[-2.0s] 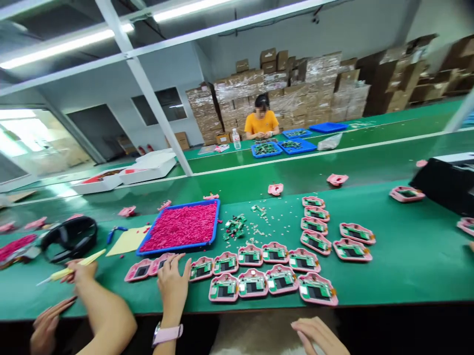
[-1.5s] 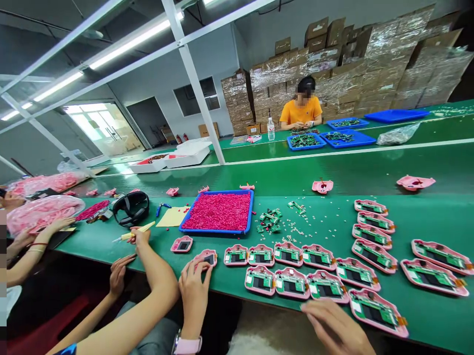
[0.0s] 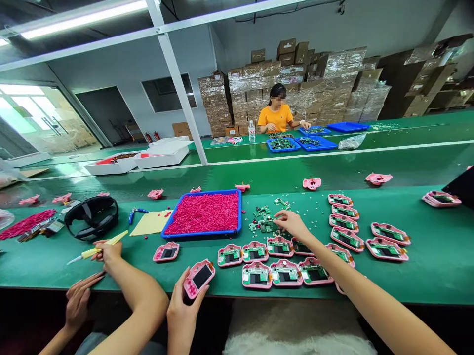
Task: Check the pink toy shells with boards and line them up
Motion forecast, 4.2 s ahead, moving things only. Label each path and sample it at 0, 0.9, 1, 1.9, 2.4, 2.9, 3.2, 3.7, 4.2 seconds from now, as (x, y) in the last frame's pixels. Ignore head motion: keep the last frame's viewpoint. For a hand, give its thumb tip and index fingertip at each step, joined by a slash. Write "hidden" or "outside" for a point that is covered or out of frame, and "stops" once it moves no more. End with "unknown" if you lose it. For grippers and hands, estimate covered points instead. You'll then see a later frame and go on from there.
pink toy shell: (199, 278) (228, 292) (229, 292) (263, 301) (268, 308) (267, 300) (267, 302) stops
left hand: (203, 285)/(188, 270) (169, 252)/(155, 246) (162, 251)/(146, 243) (271, 318)/(258, 282) (276, 327)/(260, 288) (281, 326)/(250, 275) (286, 327)/(258, 279) (283, 323)/(257, 278) (283, 323)/(258, 279)
right hand: (276, 221)/(274, 219) (260, 230)/(257, 232) (261, 231)/(259, 234) (249, 287)/(242, 287) (257, 297)/(247, 300) (264, 287)/(262, 287) (263, 293)/(259, 296) stops

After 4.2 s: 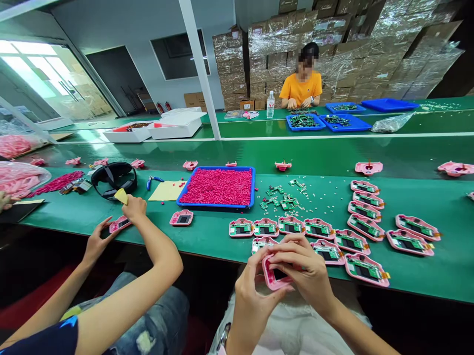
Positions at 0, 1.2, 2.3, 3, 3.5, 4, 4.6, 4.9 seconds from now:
pink toy shell: (278, 272) (263, 264) (267, 272) (276, 279) (281, 276) (278, 277) (237, 249) (239, 242)
green circuit board: hidden hidden (281, 247) (275, 278) (281, 275) (278, 276) (237, 249) (239, 242)
left hand: (290, 290)/(268, 250) (269, 277)/(245, 246) (273, 291)/(246, 248) (288, 302)/(266, 254) (281, 271)/(281, 259) (277, 272)/(275, 260) (234, 245)/(228, 240) (221, 229)/(213, 220)
right hand: (273, 262)/(268, 264) (285, 214)/(281, 207) (297, 253)/(292, 241) (292, 290)/(284, 273) (293, 279)/(287, 257) (286, 274)/(279, 263) (283, 245)/(276, 239) (277, 232)/(271, 229)

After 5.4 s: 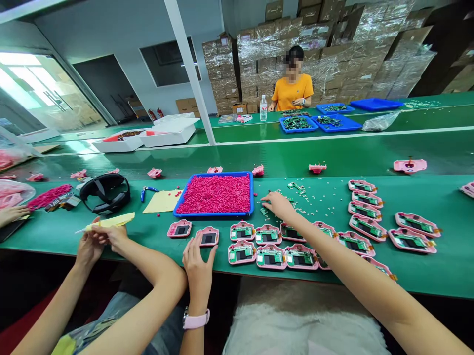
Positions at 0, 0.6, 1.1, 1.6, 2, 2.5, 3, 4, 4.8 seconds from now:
pink toy shell: (207, 237) (214, 240) (215, 248) (286, 293) (295, 294) (287, 291) (292, 288) (299, 300) (289, 285)
left hand: (215, 247)/(203, 233) (216, 245)/(202, 234) (220, 256)/(204, 243) (292, 293)/(282, 267) (301, 298)/(290, 273) (298, 299)/(284, 272) (296, 303)/(281, 272) (311, 315)/(289, 279) (293, 307)/(273, 268)
right hand: (263, 204)/(260, 202) (255, 197)/(253, 195) (261, 209)/(259, 207) (277, 280)/(269, 282) (291, 282)/(275, 279) (287, 295)/(272, 284) (298, 296)/(287, 292) (296, 288)/(289, 286) (274, 257)/(267, 254)

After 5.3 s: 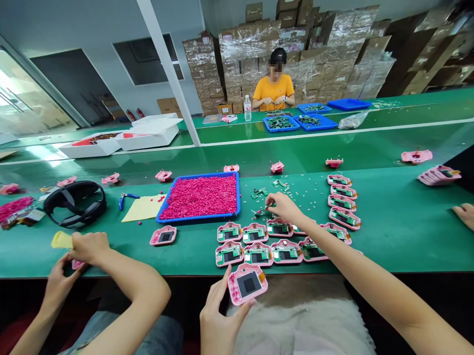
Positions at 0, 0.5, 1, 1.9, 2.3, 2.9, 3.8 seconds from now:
pink toy shell: (247, 284) (250, 282) (248, 285) (246, 280) (255, 276) (270, 290) (269, 287)
green circuit board: hidden hidden (260, 207) (264, 211) (264, 278) (269, 289) (268, 285)
left hand: (250, 296)/(230, 268) (253, 294)/(233, 265) (250, 298)/(231, 269) (248, 292)/(229, 266) (261, 288)/(241, 258) (281, 311)/(256, 266) (265, 282)/(260, 273)
right hand: (268, 208)/(266, 206) (260, 207)/(253, 208) (256, 202)/(252, 201) (271, 213)/(268, 209) (281, 284)/(272, 268) (285, 295)/(277, 276) (280, 282)/(269, 259)

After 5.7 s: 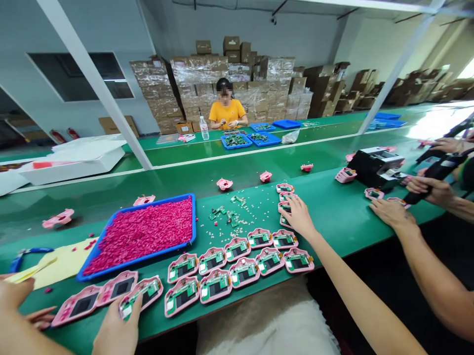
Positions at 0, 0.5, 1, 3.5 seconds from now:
pink toy shell: (141, 296) (146, 293) (151, 290) hidden
pink toy shell with board: (298, 261) (298, 261) (298, 261) (336, 217)
pink toy shell with board: (285, 188) (285, 187) (304, 186) (307, 188)
pink toy shell with board: (284, 208) hidden hidden (290, 193)
pink toy shell with board: (287, 222) (292, 221) (321, 219) (323, 207)
green circuit board: (142, 295) (148, 291) (153, 288) hidden
right hand: (279, 209)/(282, 200) (274, 200)/(278, 190) (299, 198)/(299, 191) (328, 224)/(338, 212)

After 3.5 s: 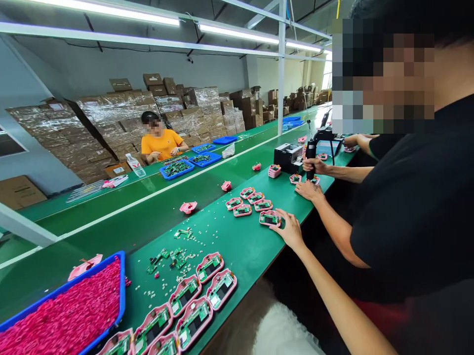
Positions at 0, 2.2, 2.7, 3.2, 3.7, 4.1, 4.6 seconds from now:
pink toy shell: outside outside outside outside outside (191, 339) (191, 339)
pink toy shell with board: (117, 346) (117, 346) (117, 346) outside (161, 328) stops
pink toy shell with board: (153, 326) (153, 326) (153, 326) (160, 343) (205, 294) (214, 289) (214, 289)
pink toy shell with board: (184, 294) (184, 294) (184, 294) (187, 315) (226, 276) (236, 269) (236, 269)
pink toy shell with board: (210, 266) (246, 229) (250, 235) stops
pink toy shell with board: (163, 347) (163, 347) outside outside (206, 335) (209, 339) (209, 339)
pink toy shell with board: (194, 321) (194, 321) (196, 332) (197, 345) (240, 300) (251, 289) hidden
pink toy shell with board: (221, 288) (250, 246) (255, 249) stops
pink toy shell with board: (271, 219) (272, 234) stops
green circuit board: outside outside outside outside outside (191, 337) (191, 337)
right hand: (272, 226)/(276, 211) (241, 243)/(239, 236) outside/(151, 332) outside outside/(158, 335) (169, 303)/(156, 307) (169, 283)/(161, 288)

